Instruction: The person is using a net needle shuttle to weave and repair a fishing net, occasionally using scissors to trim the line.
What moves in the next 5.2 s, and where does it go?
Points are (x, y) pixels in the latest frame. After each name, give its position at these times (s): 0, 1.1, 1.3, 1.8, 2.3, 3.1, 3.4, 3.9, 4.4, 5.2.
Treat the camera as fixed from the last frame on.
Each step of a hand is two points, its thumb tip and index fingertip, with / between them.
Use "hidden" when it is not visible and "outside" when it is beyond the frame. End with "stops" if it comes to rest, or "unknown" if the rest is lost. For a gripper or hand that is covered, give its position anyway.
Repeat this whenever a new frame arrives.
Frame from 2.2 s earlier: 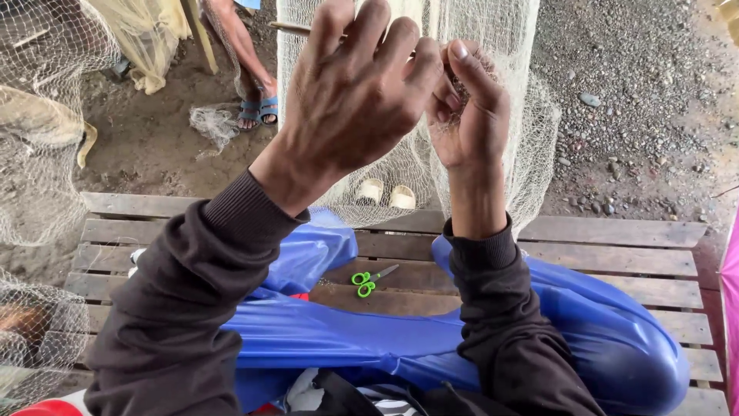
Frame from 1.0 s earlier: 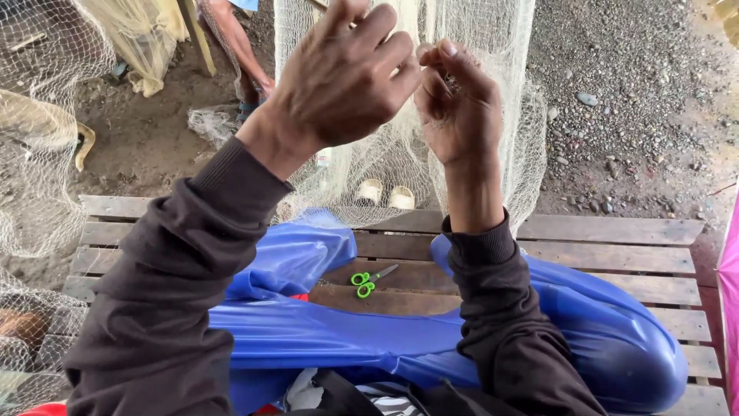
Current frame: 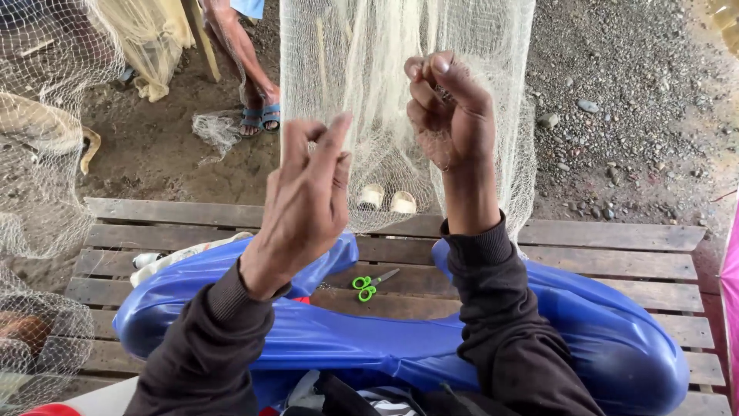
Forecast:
wooden net needle shuttle: hidden (352, 209) (352, 209) (353, 154) (354, 72) (409, 57) (422, 52) (401, 52) (380, 52) (444, 180)
white mesh fishing net: (409, 116) (384, 123) (385, 123) (393, 124) (402, 117) (405, 119) (407, 120) stops
left hand: (346, 164)/(354, 125) (380, 208)/(383, 181) (377, 208)/(383, 181) (348, 161)/(354, 119) (394, 69)/(389, 73) (421, 55)/(428, 38) (426, 42)/(461, 25) (496, 80)/(505, 78) (432, 68)/(404, 90) (474, 203)/(497, 208)
right hand: (433, 65)/(438, 80) (412, 81)/(406, 94) (410, 81)/(407, 96) (441, 66)/(438, 71) (450, 61)/(446, 71) (446, 60)/(432, 61) (460, 56)/(449, 51) (459, 50)/(446, 47) (458, 55)/(434, 68) (462, 60)/(450, 74)

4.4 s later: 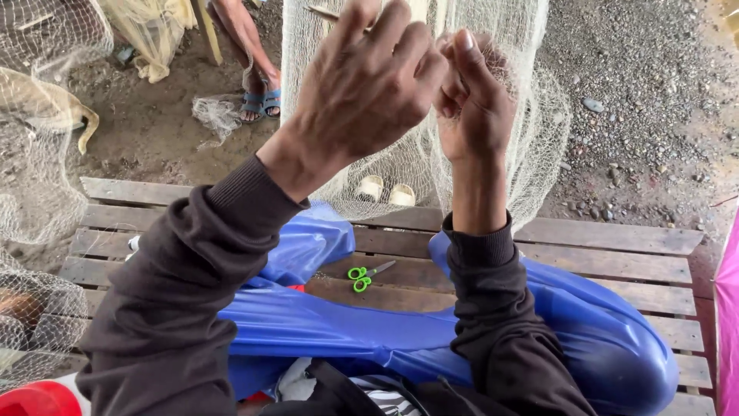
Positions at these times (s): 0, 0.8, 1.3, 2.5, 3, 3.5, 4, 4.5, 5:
wooden net needle shuttle: (381, 35) (441, 171) hidden (325, 98) (359, 36) (382, 31) (407, 36) (400, 24) (392, 9)
white mesh fishing net: (416, 110) (412, 107) (406, 105) (400, 108) (403, 106) (405, 106) (407, 107) stops
left hand: (434, 54)/(404, 76) (471, 196)/(494, 201) (372, 188)/(383, 147) (355, 126)/(367, 86) (383, 26)/(385, 27) (439, 45)/(452, 30) (449, 40)/(451, 25) (437, 58)/(471, 44) (402, 17)/(397, 40)
right hand: (462, 42)/(437, 55) (465, 47)/(453, 62) (433, 56)/(428, 75) (440, 50)/(435, 55) (447, 41)/(436, 51) (440, 49)/(424, 52) (438, 50)/(414, 28) (442, 45)/(440, 66) (448, 37)/(434, 52)

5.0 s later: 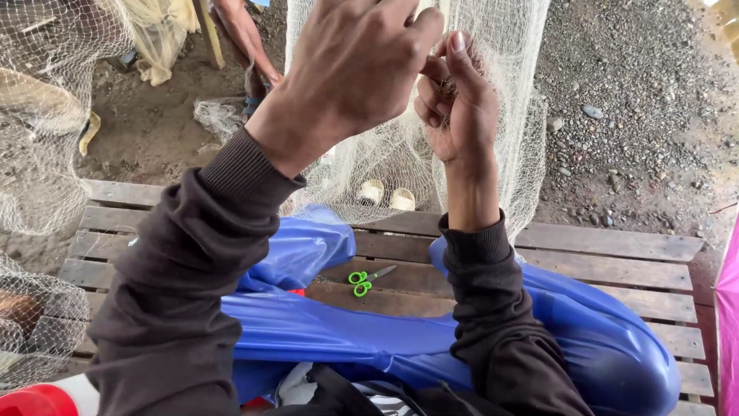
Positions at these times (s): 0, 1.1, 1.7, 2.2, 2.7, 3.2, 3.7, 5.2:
wooden net needle shuttle: (398, 17) hidden (414, 16) (366, 94) (331, 152) (304, 196) (317, 159) hidden
white mesh fishing net: (416, 112) (413, 112) (409, 113) (411, 114) (415, 114) (403, 117) (401, 117) (413, 116)
left hand: (408, 25)/(403, 47) (443, 17)/(423, 25) (447, 13)/(450, 29) unknown
right hand: (453, 44)/(438, 59) (453, 43)/(443, 53) (459, 43)/(448, 48) (463, 46)/(446, 54) (460, 49)/(446, 57) (414, 82)/(412, 90) (433, 75)/(434, 72) (437, 77)/(449, 94)

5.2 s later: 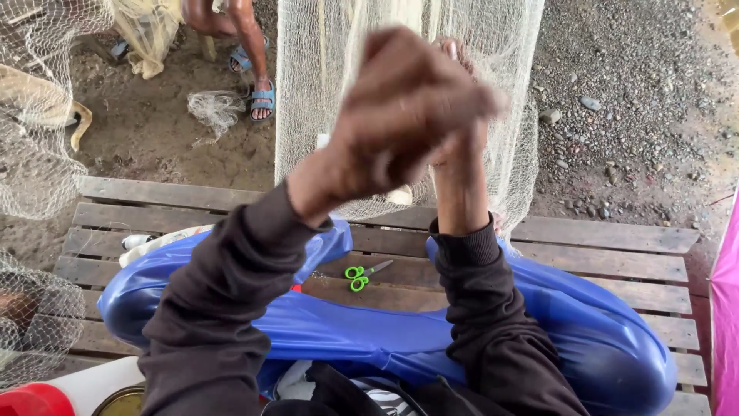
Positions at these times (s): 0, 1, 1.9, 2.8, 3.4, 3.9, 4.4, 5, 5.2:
wooden net needle shuttle: hidden (391, 32) (398, 165) (284, 126) (343, 163) (339, 162) (330, 165) (341, 183) (346, 182)
white mesh fishing net: (408, 111) (416, 111) (414, 109) (408, 111) (391, 106) (382, 110) (378, 115) (362, 118) (367, 115)
left hand: (457, 126)/(500, 112) (421, 57)/(428, 55) (418, 173)/(441, 172) (310, 101)/(288, 141) (384, 167)/(384, 164) (361, 163)/(362, 148) (349, 159)/(346, 158) (361, 180)/(359, 173) (364, 181)/(364, 175)
right hand: (433, 70)/(445, 87) (454, 47)/(441, 61) (459, 49)/(453, 57) (457, 55)/(453, 73) (431, 70)/(424, 54) (378, 67)/(364, 62) (365, 67)/(358, 63) (357, 65)/(350, 79) (363, 71)/(365, 64)

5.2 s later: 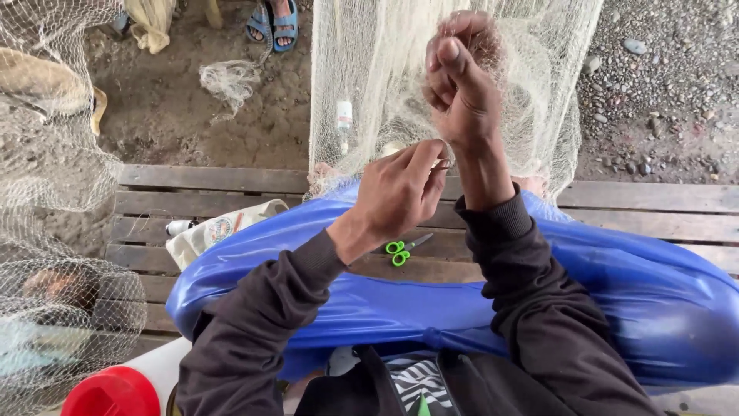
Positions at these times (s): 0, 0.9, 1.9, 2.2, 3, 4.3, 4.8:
wooden net needle shuttle: (418, 169) (401, 192) (365, 166) (362, 155) (176, 337) (403, 224) (463, 229)
white mesh fishing net: (450, 95) (468, 101) (473, 92) (473, 84) (523, 132) (498, 117) (472, 97)
left hand: (438, 166)/(439, 160) (430, 184)/(428, 172) (399, 157)/(395, 132) (427, 203)/(407, 125) (251, 373)/outside (478, 324)/(462, 292) (446, 154)/(486, 106)
right hand: (451, 45)/(449, 35) (496, 53)/(479, 51) (461, 70)/(461, 69) (486, 38)/(490, 44) (583, 92)/(538, 90) (589, 84)/(551, 70) (482, 59)/(459, 58)

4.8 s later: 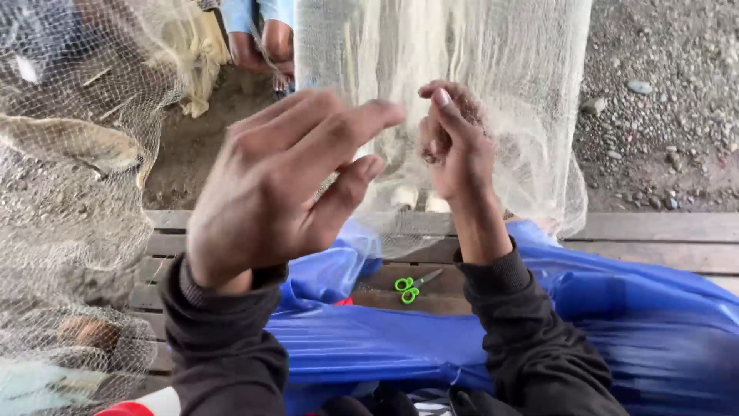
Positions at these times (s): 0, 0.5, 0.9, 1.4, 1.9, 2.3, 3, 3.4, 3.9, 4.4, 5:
wooden net needle shuttle: (434, 235) (488, 240) (501, 166) (528, 101) (535, 89) (535, 103) (522, 120) (535, 116) (508, 118) (505, 104) (429, 114)
white mesh fishing net: (439, 121) (453, 122) (463, 118) (474, 127) (467, 124) (439, 128) (466, 128) (467, 118) (454, 122) (458, 113) (453, 123)
left hand: (378, 150)/(403, 110) (538, 266)/(597, 273) (598, 170)/(565, 148) (547, 128)/(562, 63) (363, 187)/(366, 176) (205, 262)/(189, 245) (325, 234)/(320, 221) (326, 221)/(318, 204) (297, 200)/(292, 194) (504, 173)/(504, 84) (442, 133)/(440, 95)
right hand: (441, 89)/(424, 90) (473, 95)/(457, 79) (500, 91)/(490, 87) (545, 89)/(527, 95) (553, 86)/(535, 89) (561, 85)/(545, 94) (543, 103)/(525, 113) (558, 99)/(533, 114) (524, 98)/(507, 108) (509, 109)/(498, 116) (487, 108)/(470, 110)

